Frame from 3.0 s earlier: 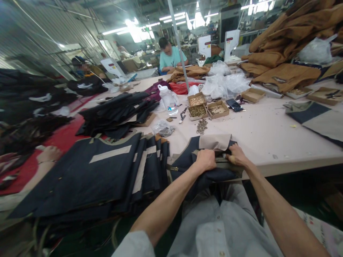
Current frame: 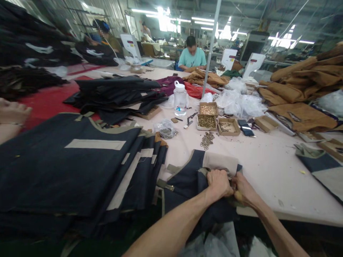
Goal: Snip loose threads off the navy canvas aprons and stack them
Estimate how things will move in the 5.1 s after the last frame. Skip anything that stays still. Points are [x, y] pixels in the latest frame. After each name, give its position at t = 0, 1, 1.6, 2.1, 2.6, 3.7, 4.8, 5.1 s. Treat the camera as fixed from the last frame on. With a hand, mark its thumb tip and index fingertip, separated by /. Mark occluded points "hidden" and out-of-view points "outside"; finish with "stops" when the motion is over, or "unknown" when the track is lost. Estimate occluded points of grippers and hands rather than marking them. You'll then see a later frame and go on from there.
left hand: [227, 192]/[225, 183] [227, 195]/[223, 183] [230, 192]/[225, 184] [229, 191]/[228, 184] [229, 192]/[227, 186] [229, 192]/[227, 188] [225, 194]/[224, 191] [226, 195]/[224, 192]
right hand: [236, 193]/[234, 190] [215, 146]/[215, 147] [220, 145]/[219, 146] [240, 194]/[239, 194] [238, 194]/[237, 194] unknown

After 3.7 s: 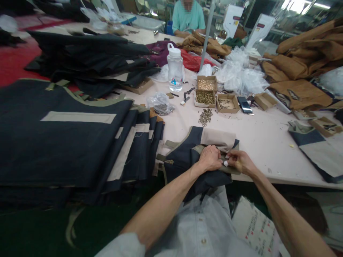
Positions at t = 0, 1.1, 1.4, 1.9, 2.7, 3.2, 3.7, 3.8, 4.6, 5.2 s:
navy canvas apron with beige patch: [201, 158] [193, 161] [195, 160] [202, 161] stops
left hand: [223, 161]/[221, 158] [219, 163]/[218, 160] [220, 163]/[218, 161] [226, 162]/[224, 155] [220, 153]/[220, 152] [218, 150]/[219, 147] [222, 150]/[217, 151] [222, 151]/[217, 152] [225, 156]/[220, 156] [220, 157]/[219, 158]

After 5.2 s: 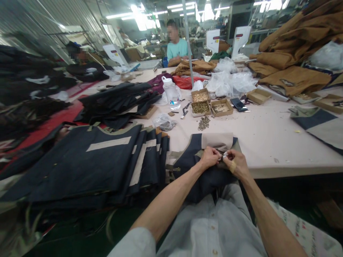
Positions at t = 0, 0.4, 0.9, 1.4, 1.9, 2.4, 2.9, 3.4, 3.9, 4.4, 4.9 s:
right hand: [225, 157]/[225, 157] [230, 159]/[230, 157] [232, 159]/[232, 157] [230, 161]/[228, 160] [231, 162]/[227, 161] [231, 162]/[229, 163] [229, 162]/[228, 163] [227, 163]/[225, 157] [225, 159]/[226, 161] [226, 160]/[229, 163] [224, 157]/[225, 156]

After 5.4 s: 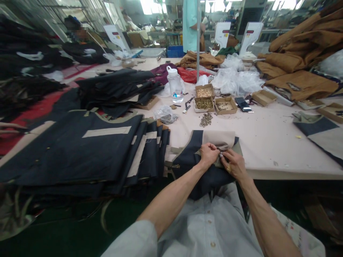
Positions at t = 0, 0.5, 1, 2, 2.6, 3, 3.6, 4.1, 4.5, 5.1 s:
navy canvas apron with beige patch: [206, 161] [206, 162] [206, 161] [205, 161] [205, 159] [198, 162] [199, 162] [201, 161] [204, 160] [205, 160]
left hand: [218, 152]/[216, 150] [218, 151]/[215, 150] [215, 162]/[218, 155] [218, 157]/[217, 156] [216, 157]/[215, 152] [216, 159]/[213, 154] [216, 160]/[213, 155] [215, 158]/[215, 156] stops
right hand: [223, 157]/[220, 155] [224, 159]/[222, 156] [225, 159]/[224, 156] [224, 157]/[223, 157] [228, 137]/[229, 137] [211, 127]/[210, 126] [211, 126]/[210, 126] [214, 127]/[213, 126] [223, 159]/[220, 158] [222, 160]/[218, 159]

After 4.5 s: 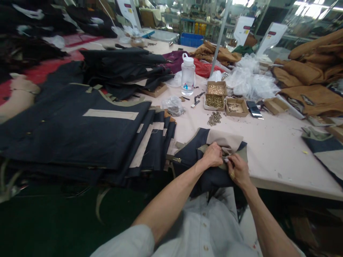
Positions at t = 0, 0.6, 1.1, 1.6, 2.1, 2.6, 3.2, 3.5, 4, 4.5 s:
navy canvas apron with beige patch: [208, 160] [209, 160] [208, 162] [208, 160] [210, 161] [210, 161] [211, 166] [215, 167] [217, 175] [225, 165]
left hand: [219, 161]/[221, 158] [220, 160]/[221, 158] [218, 159]/[219, 156] [220, 159]/[214, 148] [209, 151]/[207, 148] [228, 146]/[223, 148] [198, 183]/[190, 188] [196, 181]/[191, 178] [200, 186]/[196, 180] [190, 134]/[194, 141]
right hand: [228, 161]/[226, 160] [227, 162]/[223, 161] [227, 159]/[229, 158] [226, 160]/[226, 159] [240, 155]/[238, 145] [236, 150]/[235, 136] [238, 141]/[233, 135] [243, 143]/[238, 135] [259, 218]/[265, 194] [257, 177]/[254, 170]

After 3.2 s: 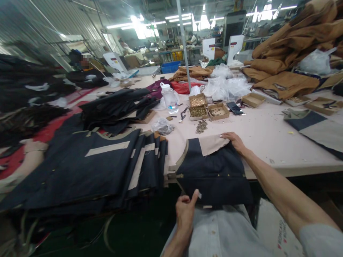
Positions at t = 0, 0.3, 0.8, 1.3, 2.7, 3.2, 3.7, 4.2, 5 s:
navy canvas apron with beige patch: [213, 171] [215, 171] [216, 178] [220, 166] [318, 108] [313, 128] stops
left hand: [197, 190]/[192, 197] [195, 189]/[191, 188] [193, 191]/[191, 187] [171, 148]/[177, 153] unknown
right hand: [227, 141]/[221, 137] [231, 141]/[225, 135] [262, 210]/[260, 184] [244, 169]/[242, 164] outside [258, 144]/[256, 141] [230, 169]/[228, 170] [224, 174]/[226, 167] [217, 165]/[218, 166]

